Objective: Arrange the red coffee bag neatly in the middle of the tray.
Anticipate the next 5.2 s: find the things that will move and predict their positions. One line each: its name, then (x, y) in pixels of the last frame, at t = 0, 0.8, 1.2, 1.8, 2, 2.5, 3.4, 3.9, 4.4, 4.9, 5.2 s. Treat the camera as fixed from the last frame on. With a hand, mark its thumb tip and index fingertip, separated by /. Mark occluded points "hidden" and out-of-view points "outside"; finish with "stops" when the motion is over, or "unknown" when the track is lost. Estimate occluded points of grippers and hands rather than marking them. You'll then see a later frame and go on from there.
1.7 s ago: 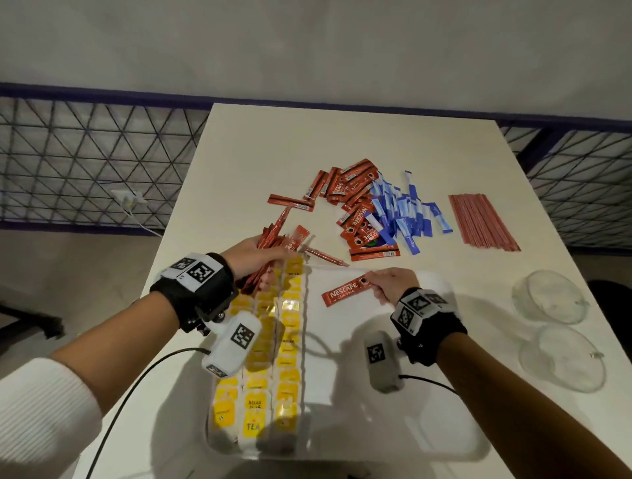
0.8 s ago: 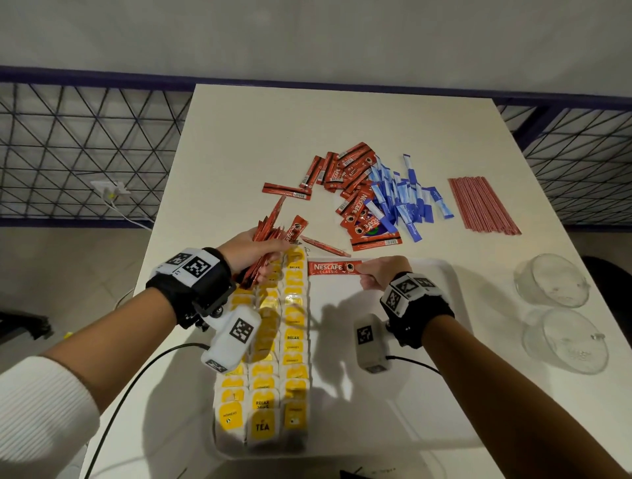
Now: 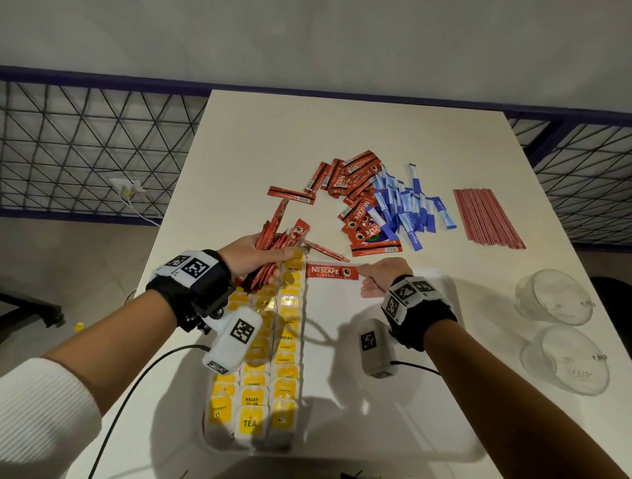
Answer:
red Nescafe sachet: hidden (334, 261) (333, 272) (334, 292) stops
red Nescafe sachet: hidden hidden hidden hidden hidden hidden hidden (324, 253) (326, 265) (319, 269) (329, 270)
bunch of red coffee sachets: (269, 249) (291, 260) (287, 256) (254, 261) (263, 261) (265, 260) (269, 261) (296, 266) (294, 264) (277, 265) (285, 270)
left hand: (295, 251)/(292, 254) (327, 271)/(323, 283) (312, 269)/(303, 271) (280, 257)/(275, 263) (288, 253)/(281, 264) (294, 254)/(281, 267) (295, 259)/(288, 266) (333, 266)/(325, 282) (328, 253)/(309, 272) (319, 257)/(302, 267) (321, 267)/(305, 284)
right hand: (356, 269)/(362, 276) (349, 252)/(352, 245) (351, 273)/(350, 273) (357, 297)/(355, 292) (359, 283)/(356, 282) (354, 286)/(358, 288) (357, 282)/(365, 282) (340, 245)/(334, 235) (331, 287)/(340, 285) (337, 275)/(336, 269) (346, 272)/(346, 277)

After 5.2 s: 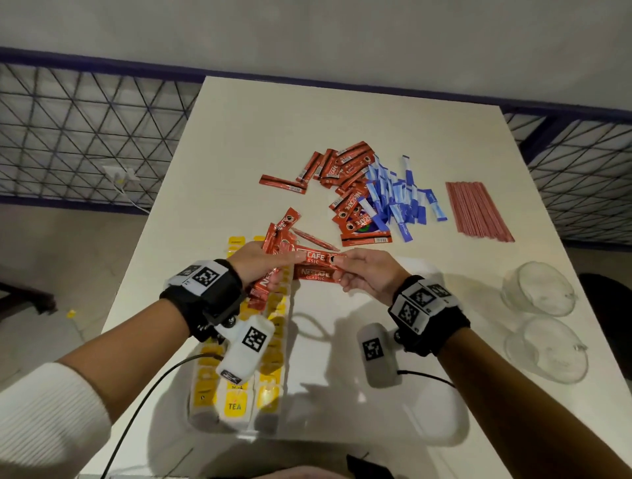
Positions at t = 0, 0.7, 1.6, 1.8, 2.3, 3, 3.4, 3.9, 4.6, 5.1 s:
red Nescafe sachet: (316, 258) (320, 293) (320, 288) stops
red Nescafe sachet: hidden hidden hidden hidden hidden (331, 263) (327, 285) (326, 305) (319, 302) (319, 301)
bunch of red coffee sachets: (273, 257) (262, 248) (265, 251) (266, 250) (266, 251) (288, 268) (276, 275) (262, 271) stops
left hand: (309, 254)/(292, 271) (289, 254)/(273, 259) (294, 255)/(284, 258) (294, 254)/(284, 258) (284, 260)/(288, 251) (318, 282)/(314, 283) (305, 287)/(300, 293) (285, 278)/(286, 276) (282, 275)/(290, 272) (282, 277)/(291, 273)
right hand: (334, 260)/(334, 265) (342, 301)/(351, 293) (325, 298)/(349, 286) (317, 297)/(343, 280) (313, 289)/(341, 275) (342, 254)/(347, 255) (347, 283)/(348, 279) (352, 311)/(351, 311) (341, 303)/(348, 308) (340, 304)/(348, 314)

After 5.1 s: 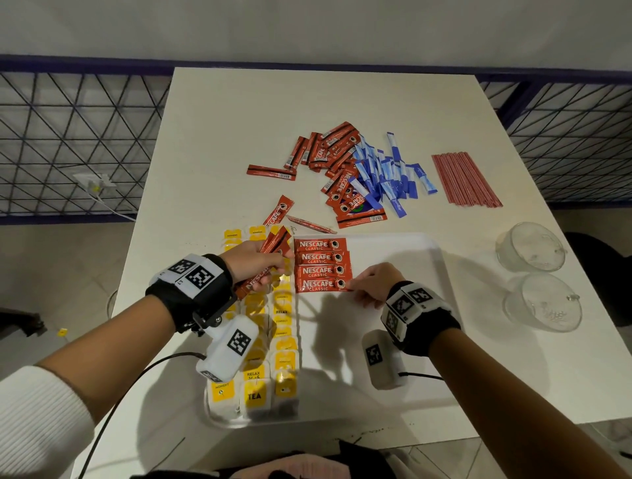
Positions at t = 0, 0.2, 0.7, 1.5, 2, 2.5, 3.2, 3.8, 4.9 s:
red Nescafe sachet: hidden hidden hidden (327, 263) (339, 295) (325, 300) stops
bunch of red coffee sachets: (266, 256) (266, 256) (285, 263) (296, 255) (272, 275) (264, 270) (270, 274) (275, 283) hidden
left hand: (284, 264)/(294, 259) (285, 264)/(294, 258) (301, 258)/(311, 259) (320, 270)/(309, 286) (287, 272)/(288, 293) (278, 273)/(277, 286) (283, 279)/(283, 293) (295, 272)/(290, 288) (298, 275)/(296, 264)
right hand: (344, 285)/(353, 293) (343, 284)/(354, 293) (336, 254)/(347, 258) (350, 258)/(352, 253) (363, 299)/(363, 293) (351, 305)/(350, 300) (354, 302)/(356, 300) (342, 274)/(345, 277) (332, 272)/(332, 271)

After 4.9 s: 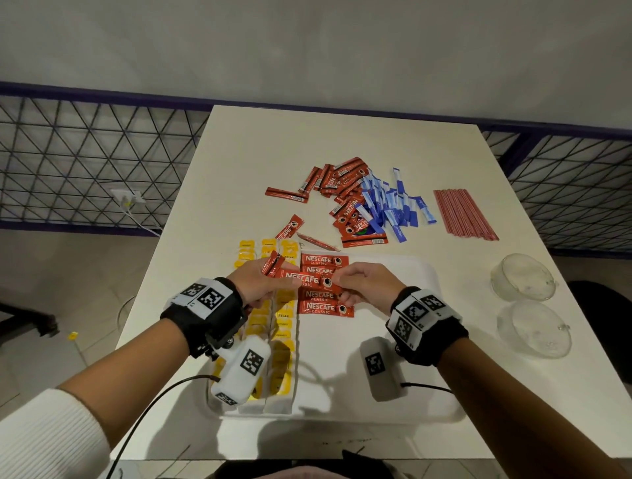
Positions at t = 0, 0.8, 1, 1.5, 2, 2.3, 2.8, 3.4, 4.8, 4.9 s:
red Nescafe sachet: (312, 281) (331, 324) (327, 323) stops
red Nescafe sachet: (271, 267) (260, 277) (258, 277) (257, 282) (259, 285) (264, 295) (301, 302) (312, 294) (325, 336) (325, 336)
left hand: (301, 280)/(301, 271) (284, 279)/(288, 283) (282, 280)/(284, 286) (282, 284)/(285, 292) (284, 288)/(288, 293) (271, 296)/(290, 287) (320, 312)/(307, 320) (295, 295)/(300, 282) (278, 309)/(286, 307) (277, 311)/(284, 309)
right hand: (332, 281)/(333, 280) (357, 336)/(356, 331) (349, 329)/(354, 329) (347, 330)/(352, 330) (348, 330)/(354, 331) (349, 322)/(356, 328) (314, 295)/(312, 286) (341, 293)/(337, 281) (343, 335)/(353, 343) (344, 334)/(354, 343)

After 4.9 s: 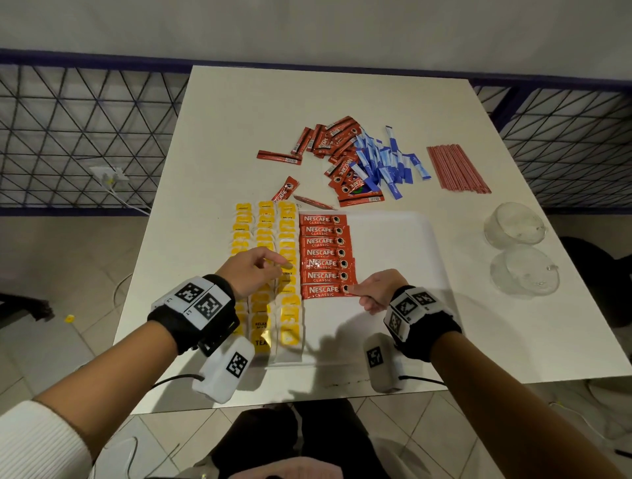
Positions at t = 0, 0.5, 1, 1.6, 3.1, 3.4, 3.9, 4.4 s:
bunch of red coffee sachets: (350, 184) (350, 184) (350, 184) (350, 184) (343, 173) (337, 179) (340, 176) (338, 166)
red Nescafe sachet: (285, 190) (285, 190) (285, 190) (285, 190) hidden hidden hidden (271, 211)
thin red coffee sachet: (315, 202) (315, 202) (315, 202) (315, 202) (326, 197) (321, 195) (319, 166) (281, 181)
left hand: (281, 267)/(288, 265) (279, 268)/(286, 265) (276, 264)/(283, 261) (272, 262)/(280, 260) (312, 202)/(320, 194) (314, 197)/(312, 192) (309, 182)/(304, 172) (281, 200)/(266, 191)
right hand: (346, 287)/(356, 296) (344, 286)/(358, 296) (356, 265)/(356, 263) (351, 259)/(353, 254) (348, 193)/(347, 185) (347, 188)/(335, 177) (342, 176)/(333, 168) (333, 169)/(335, 160)

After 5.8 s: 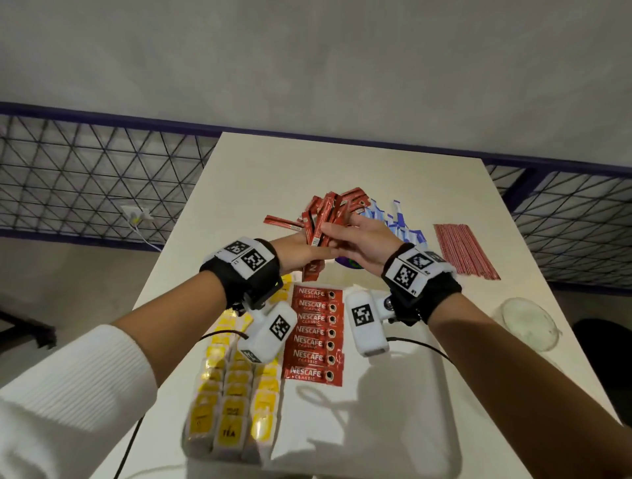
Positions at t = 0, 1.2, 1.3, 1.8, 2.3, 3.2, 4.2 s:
red Nescafe sachet: hidden (303, 365) (304, 375) (315, 411) (312, 401) stops
bunch of red coffee sachets: (321, 232) (264, 336) (262, 346) (263, 341) (264, 343) (264, 357) (278, 366)
left hand: (336, 255)/(339, 251) (287, 352)/(273, 360) (286, 361)/(270, 371) (278, 358)/(270, 357) (277, 361)/(269, 359) (288, 375)/(273, 383) (301, 379)/(280, 402)
right hand: (322, 226)/(324, 223) (333, 344)/(331, 349) (335, 363)/(332, 366) (343, 414)/(346, 413) (337, 399)/(345, 404) (336, 375)/(344, 378) (334, 399)/(333, 391)

